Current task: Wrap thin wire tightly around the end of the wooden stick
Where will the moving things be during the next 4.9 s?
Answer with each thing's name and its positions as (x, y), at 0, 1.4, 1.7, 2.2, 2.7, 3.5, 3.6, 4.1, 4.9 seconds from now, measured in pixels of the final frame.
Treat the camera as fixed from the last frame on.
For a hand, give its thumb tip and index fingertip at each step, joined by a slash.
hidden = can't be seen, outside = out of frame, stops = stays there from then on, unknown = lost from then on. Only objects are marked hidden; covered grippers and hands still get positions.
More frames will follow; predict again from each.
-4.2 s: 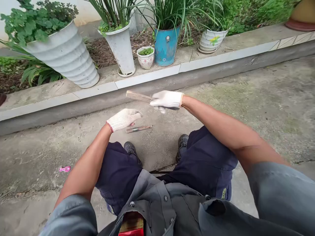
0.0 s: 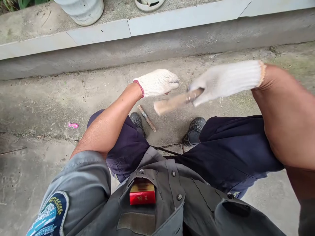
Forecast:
flat wooden stick: (181, 100) hidden (199, 32) (190, 85) (197, 41) (189, 50) (199, 42) (181, 92) (196, 62)
thin metal wire: (187, 96) (186, 91) (187, 59) hidden hidden hidden hidden (182, 80) (189, 70)
left hand: (177, 87)/(173, 92) (177, 78)/(172, 84) (179, 78)/(175, 85) (175, 75)/(173, 80) (180, 76)/(174, 83) (182, 76)/(173, 84) (185, 75)/(177, 83) (183, 66)/(176, 75) (183, 66)/(178, 74)

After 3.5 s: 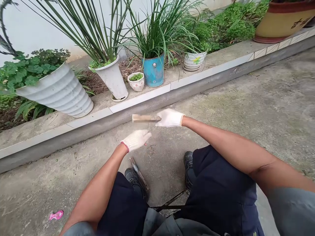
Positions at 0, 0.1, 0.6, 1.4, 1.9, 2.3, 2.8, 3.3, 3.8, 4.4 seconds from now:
flat wooden stick: (150, 119) (154, 113) (157, 143) (157, 123) (157, 111) (161, 143) (158, 106) (160, 148) (160, 112) (154, 134)
thin metal wire: hidden hidden (153, 135) (155, 129) (156, 124) (156, 135) (156, 121) (155, 138) (159, 122) (158, 134)
left hand: (151, 134)/(148, 140) (153, 133)/(150, 138) (149, 128)/(148, 133) (149, 129)/(149, 132) (154, 135)/(153, 140) (150, 131)/(150, 133) (154, 133)/(153, 137) (147, 130)/(148, 134) (154, 136)/(153, 141) (151, 135)/(150, 140)
right hand: (156, 126)/(162, 124) (160, 119)/(164, 117) (171, 140)/(170, 140) unknown

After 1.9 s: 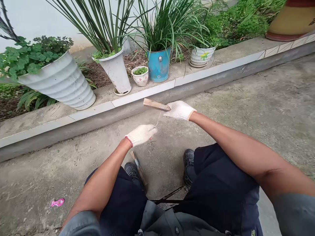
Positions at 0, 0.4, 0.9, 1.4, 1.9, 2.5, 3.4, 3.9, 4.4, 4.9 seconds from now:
flat wooden stick: (160, 106) (162, 138) (162, 101) (161, 144) (163, 108) (156, 129) (154, 123) (165, 136) (163, 108) (159, 145)
thin metal wire: (158, 120) (158, 131) (159, 116) (157, 133) (161, 118) (160, 129) (158, 123) (160, 131) (161, 117) (159, 139)
left hand: (157, 130)/(155, 135) (152, 126)/(152, 129) (156, 128)/(155, 133) (150, 125)/(150, 129) (156, 131)/(155, 136) (153, 130)/(152, 135) (153, 129)/(152, 134) (151, 126)/(151, 129) (155, 129)/(153, 134) (153, 131)/(152, 135)
right hand: (164, 115)/(169, 114) (175, 139)/(175, 136) (164, 113)/(166, 113) (175, 145)/(175, 141) (169, 116)/(172, 115) (165, 137)/(167, 135) (161, 132)/(166, 128) (177, 134)/(178, 132) (168, 116)/(171, 114) (172, 147)/(173, 142)

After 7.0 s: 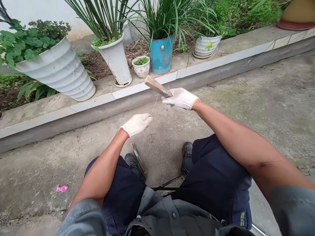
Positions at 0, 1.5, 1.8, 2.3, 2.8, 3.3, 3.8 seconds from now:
flat wooden stick: (161, 89) (156, 137) (160, 96) (158, 136) (167, 91) (157, 135) (170, 103)
thin metal wire: (155, 105) (155, 127) (155, 108) (156, 127) (159, 107) (157, 128) (162, 112)
right hand: (164, 103)/(164, 102) (169, 138)/(170, 134) (165, 107)/(170, 105) (172, 136)/(173, 133) (172, 101)/(176, 100) (169, 136)/(172, 132) (175, 105)/(179, 104)

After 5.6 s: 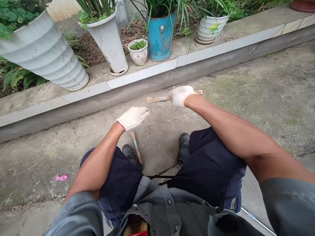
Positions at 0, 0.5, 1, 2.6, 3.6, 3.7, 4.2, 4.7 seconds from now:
flat wooden stick: (164, 98) (152, 97) (157, 87) (152, 129) (151, 132) (150, 114) (151, 104) (151, 95)
thin metal wire: (157, 104) (152, 102) (153, 102) (148, 117) (150, 122) (152, 114) (155, 109) (152, 102)
left hand: (148, 112)/(147, 117) (150, 112)/(147, 121) (147, 116)/(145, 121) (142, 107)/(142, 111) (144, 111)/(143, 115) unknown
right hand: (174, 103)/(174, 101) (160, 107)/(164, 104) (159, 96)/(167, 96) (163, 132)/(164, 129) (160, 133)/(163, 129) (157, 121)/(160, 117) unknown

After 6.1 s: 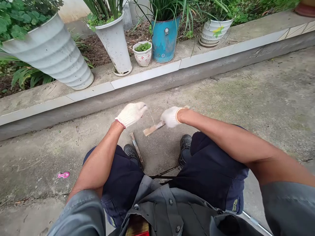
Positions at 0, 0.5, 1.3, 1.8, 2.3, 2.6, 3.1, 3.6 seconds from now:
flat wooden stick: (157, 127) (162, 92) (158, 95) (158, 129) (166, 93) (157, 129) (167, 86) (155, 136)
thin metal wire: (152, 116) (158, 101) (156, 102) (154, 117) (160, 103) (153, 117) (159, 98) (153, 124)
left hand: (146, 108)/(144, 113) (152, 113)/(148, 119) (152, 112)/(150, 118) (148, 110)/(148, 113) (153, 114)/(152, 119) (147, 110)/(146, 114) (150, 112)/(148, 118) (148, 112)/(146, 117)
right hand: (168, 128)/(169, 125) (168, 100)/(171, 99) (163, 103)/(167, 102) (170, 130)/(171, 127) (174, 98)/(174, 96) (170, 130)/(171, 127) (173, 93)/(176, 92) (167, 137)/(169, 133)

